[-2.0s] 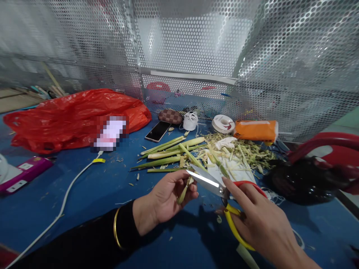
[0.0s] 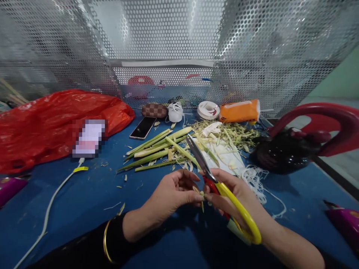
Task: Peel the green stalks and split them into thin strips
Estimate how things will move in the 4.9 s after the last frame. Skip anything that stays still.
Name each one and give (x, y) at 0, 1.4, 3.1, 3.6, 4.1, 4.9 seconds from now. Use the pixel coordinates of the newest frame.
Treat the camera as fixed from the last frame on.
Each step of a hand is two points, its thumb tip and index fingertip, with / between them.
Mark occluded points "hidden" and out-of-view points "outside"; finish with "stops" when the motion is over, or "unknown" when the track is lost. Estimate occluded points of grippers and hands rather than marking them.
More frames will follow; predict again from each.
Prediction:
scissors with red and yellow handles: (213, 181) (241, 190) (237, 172) (208, 181) (204, 197) (204, 197)
short green stalk piece: (200, 195) (189, 179) (187, 174) (177, 176) (187, 177) (186, 175)
left hand: (205, 196)/(198, 182) (191, 179)/(187, 176) (188, 170)/(189, 166) (186, 171)/(184, 164) (195, 182)/(191, 174) (194, 180)/(191, 177)
right hand: (203, 197)/(201, 178) (239, 204)/(230, 177) (235, 180)/(228, 165) (218, 188)/(210, 176) (185, 174)/(186, 173) (186, 171)/(185, 173)

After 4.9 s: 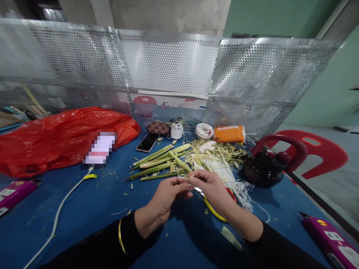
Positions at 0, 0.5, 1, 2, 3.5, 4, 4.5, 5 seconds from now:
left hand: (195, 185)/(192, 184) (197, 184)/(193, 191) (192, 179)/(193, 181) (190, 177)/(187, 179) (191, 180)/(189, 184) (191, 179)/(190, 179) (189, 175)/(188, 179) (186, 172)/(188, 177)
right hand: (189, 178)/(188, 180) (190, 175)/(193, 183) (195, 167)/(191, 174) (190, 178)/(190, 181) (189, 179)/(192, 184) (184, 185)/(186, 185) (187, 182)/(190, 186) (187, 183)/(191, 188)

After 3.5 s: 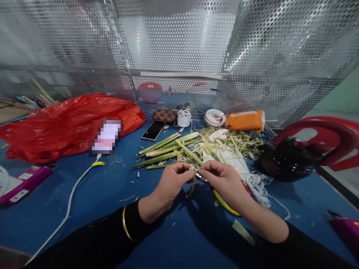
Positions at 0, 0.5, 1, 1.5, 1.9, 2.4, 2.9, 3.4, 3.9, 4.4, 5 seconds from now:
left hand: (199, 172)/(197, 175) (200, 170)/(198, 170) (198, 166)/(196, 170) (194, 163)/(196, 168) (199, 167)/(197, 168) (198, 168)/(196, 168) (198, 166)/(196, 166) (202, 170)/(202, 172) (203, 172)/(204, 173) (198, 164)/(200, 173) (201, 171)/(199, 180)
right hand: (198, 170)/(200, 175) (192, 176)/(194, 176) (196, 173)/(199, 178) (195, 174)/(199, 180) (193, 177)/(198, 182) (192, 178)/(198, 187) (193, 174)/(198, 185) (205, 161)/(200, 159) (202, 165)/(199, 165) (200, 164)/(201, 170) (202, 163)/(203, 168)

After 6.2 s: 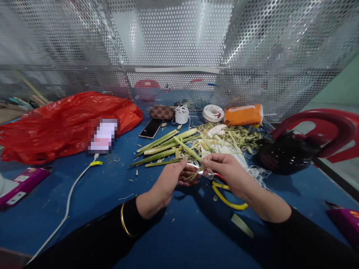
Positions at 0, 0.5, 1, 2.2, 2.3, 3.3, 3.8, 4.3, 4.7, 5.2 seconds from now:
left hand: (192, 157)/(198, 172) (205, 172)/(206, 181) (195, 162)/(192, 169) (195, 167)/(192, 171) (195, 168)/(192, 172) (196, 166)/(192, 170) (193, 167)/(191, 169) (191, 163)/(188, 167) (194, 166)/(192, 169) (201, 180)/(200, 182)
right hand: (200, 161)/(202, 167) (201, 158)/(206, 165) (193, 168)/(197, 173) (191, 170)/(198, 177) (191, 171)/(198, 178) (192, 176)/(198, 181) (191, 175)/(198, 183) (190, 172)/(194, 181) (189, 176)/(200, 186) (192, 171)/(196, 173)

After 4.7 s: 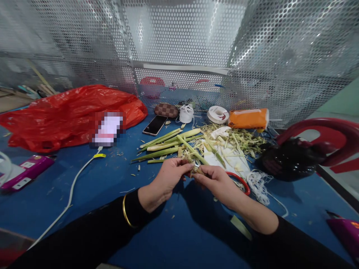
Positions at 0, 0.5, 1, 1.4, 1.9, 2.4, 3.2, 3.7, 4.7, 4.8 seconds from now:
short green stalk piece: (194, 170) (197, 175) (199, 176) (199, 177) (197, 175) (199, 177) (198, 174) (197, 171) (198, 173) (198, 174)
left hand: (197, 165)/(194, 167) (204, 179)/(202, 181) (203, 177)/(201, 179) (204, 175)/(203, 178) (199, 175)/(202, 181) (205, 176)/(202, 179) (203, 168)/(201, 174) (201, 167)/(198, 170) (201, 174)/(198, 177) (201, 177)/(199, 179)
right hand: (192, 174)/(202, 184) (195, 169)/(199, 172) (198, 167)/(201, 170) (198, 168)/(201, 169) (196, 169)/(201, 171) (198, 166)/(200, 168) (199, 166)/(201, 168) (196, 166)/(197, 168) (199, 163)/(203, 165) (198, 166)/(203, 169)

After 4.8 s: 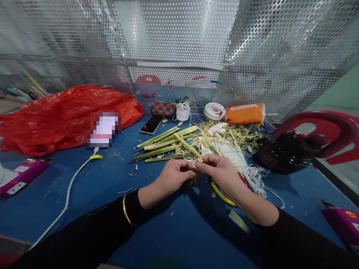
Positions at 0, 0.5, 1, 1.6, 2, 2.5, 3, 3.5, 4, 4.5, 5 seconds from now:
long pale green stalk leaf: (188, 148) (188, 148) (188, 148) (188, 148) (195, 156) (190, 131) (206, 170) (208, 172) (199, 161) (193, 160) (191, 163)
left hand: (198, 174)/(196, 177) (202, 170)/(198, 174) (196, 164)/(196, 165) (179, 159)/(180, 161) (186, 147)/(188, 150) (187, 144)/(185, 145) (206, 179)/(197, 182) (205, 180)/(197, 183) (201, 169)/(195, 172) (200, 166)/(192, 168) (197, 164)/(195, 164)
right hand: (194, 163)/(200, 166) (196, 161)/(203, 166) (222, 141)/(219, 143) (217, 184)/(212, 178) (221, 183)/(216, 180) (217, 166)/(214, 164) (215, 143)/(216, 151) (230, 134)/(228, 141) (228, 137)/(232, 135) (191, 172)/(198, 174) (198, 165)/(198, 171)

